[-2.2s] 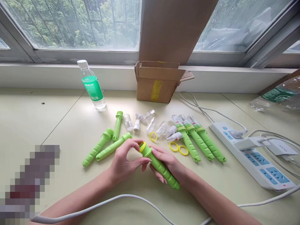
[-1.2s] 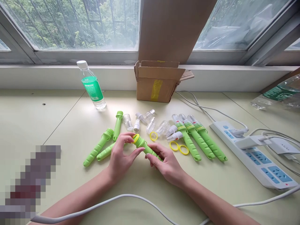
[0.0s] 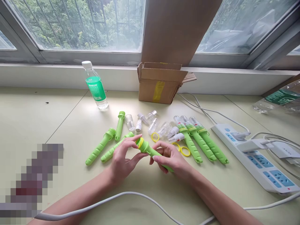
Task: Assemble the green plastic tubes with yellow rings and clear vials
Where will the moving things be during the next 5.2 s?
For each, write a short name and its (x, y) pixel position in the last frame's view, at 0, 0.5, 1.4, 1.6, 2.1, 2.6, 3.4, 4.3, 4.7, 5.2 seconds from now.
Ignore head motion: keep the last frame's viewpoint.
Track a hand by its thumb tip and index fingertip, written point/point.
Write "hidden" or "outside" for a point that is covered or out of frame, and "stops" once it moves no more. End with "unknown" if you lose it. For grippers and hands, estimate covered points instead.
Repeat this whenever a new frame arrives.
right hand: (153, 157)/(153, 154) (154, 151)/(149, 156) (152, 160)/(151, 153) (153, 155)/(150, 157) (154, 153)/(151, 161) (154, 158)/(153, 155) (150, 163)/(153, 156) (150, 160)/(152, 158) (152, 155)/(150, 162) (153, 152)/(150, 159)

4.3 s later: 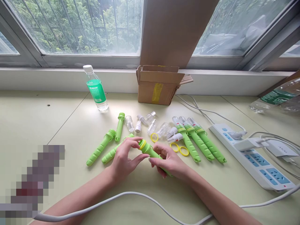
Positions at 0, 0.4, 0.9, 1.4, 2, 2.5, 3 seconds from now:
left hand: (147, 156)/(139, 149) (147, 156)/(139, 151) (142, 151)/(140, 148) (143, 151)/(139, 148) (144, 153)/(140, 148) stops
right hand: (149, 160)/(151, 158) (151, 155)/(149, 162) (152, 152)/(149, 159) (150, 155)/(146, 152) (151, 155)/(145, 148) (152, 152)/(146, 151) (150, 157)/(153, 156)

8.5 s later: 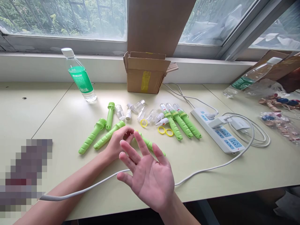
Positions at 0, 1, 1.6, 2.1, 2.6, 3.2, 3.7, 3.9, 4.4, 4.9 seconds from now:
green plastic tube: (148, 144) (145, 139) (146, 134) stops
yellow ring: hidden (136, 132) (134, 126) (134, 124) (134, 124) (134, 124) (134, 125) stops
left hand: (137, 134)/(134, 137) (133, 134)/(135, 133) (133, 133)/(131, 127) (135, 133)/(131, 126) (136, 133)/(131, 127) (136, 134)/(131, 128) (134, 132)/(131, 128) (135, 134)/(132, 128) (135, 135)/(132, 130) (136, 135)/(132, 132)
right hand: (152, 143)/(134, 132) (140, 143)/(135, 131) (147, 140)/(145, 133) (145, 139)/(144, 133) (145, 139)/(144, 133) (144, 140)/(144, 135) (144, 139)/(143, 136) (144, 139)/(141, 138) (145, 137)/(145, 144) (143, 139)/(142, 140)

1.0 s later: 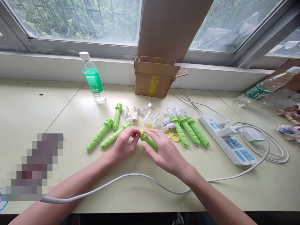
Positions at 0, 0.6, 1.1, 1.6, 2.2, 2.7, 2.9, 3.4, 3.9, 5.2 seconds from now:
green plastic tube: (150, 142) (152, 137) (150, 137) (149, 137) (151, 137) (151, 138) (150, 138) (148, 138) (150, 138) (151, 138)
yellow ring: (142, 134) (140, 128) (140, 127) (140, 126) (140, 127) (140, 127) (140, 128) (140, 128) (141, 129) (142, 130)
left hand: (139, 136)/(140, 135) (139, 135)/(138, 129) (141, 136)/(137, 128) (142, 135)/(138, 129) (142, 136)/(138, 130) (140, 135)/(137, 130) (141, 136)/(138, 130) (141, 137)/(138, 132) (141, 137)/(138, 134) (142, 138)/(140, 133)
right hand: (146, 146)/(141, 133) (152, 143)/(151, 136) (150, 143)/(150, 136) (151, 142)/(150, 136) (150, 143)/(149, 138) (149, 142)/(148, 139) (150, 142)/(147, 141) (151, 140)/(150, 147) (149, 142)/(147, 142) (149, 142)/(150, 138)

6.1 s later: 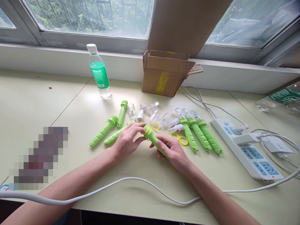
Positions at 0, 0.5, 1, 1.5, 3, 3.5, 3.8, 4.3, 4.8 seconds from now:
right hand: (156, 141)/(150, 141) (153, 145)/(154, 139) (153, 142)/(153, 138) (155, 140)/(151, 143) (153, 144)/(154, 138) (156, 141)/(150, 143) (157, 139)/(152, 148) (153, 144)/(155, 140) (156, 142)/(152, 143)

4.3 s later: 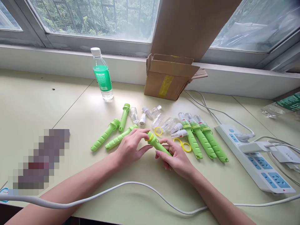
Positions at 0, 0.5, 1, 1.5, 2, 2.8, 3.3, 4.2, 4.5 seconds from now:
right hand: (156, 151)/(157, 146) (159, 148)/(155, 149) (159, 146)/(153, 146) (162, 145)/(155, 146) (158, 151)/(158, 146) (156, 153)/(157, 147) (160, 150)/(159, 159) (157, 153)/(157, 149) (160, 150)/(158, 158)

